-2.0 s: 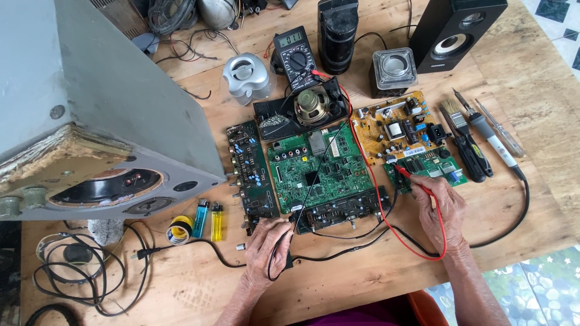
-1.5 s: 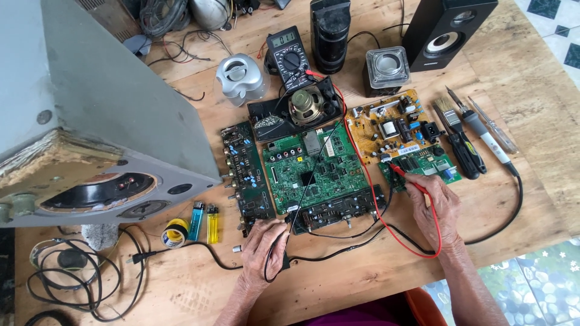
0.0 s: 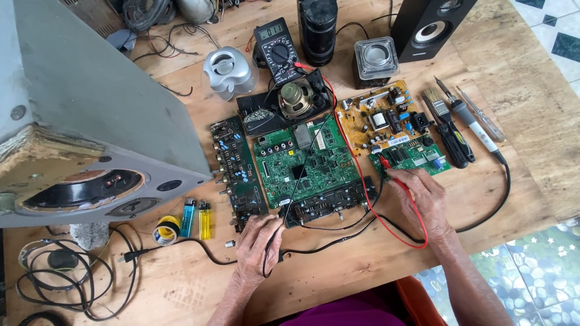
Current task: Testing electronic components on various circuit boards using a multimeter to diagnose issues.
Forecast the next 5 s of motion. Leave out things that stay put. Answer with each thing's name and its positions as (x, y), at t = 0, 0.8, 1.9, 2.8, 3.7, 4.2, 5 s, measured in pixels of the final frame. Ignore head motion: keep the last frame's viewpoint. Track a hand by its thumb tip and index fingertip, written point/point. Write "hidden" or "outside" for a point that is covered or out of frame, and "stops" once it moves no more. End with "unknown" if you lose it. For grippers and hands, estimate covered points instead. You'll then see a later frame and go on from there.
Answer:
red multimeter probe: (393, 175) (393, 174) (395, 164) (393, 164) (401, 161) stops
right hand: (391, 180)/(389, 173) (388, 179)/(390, 172) (387, 163)/(389, 160) (388, 165)/(389, 161) (399, 161)/(398, 156) stops

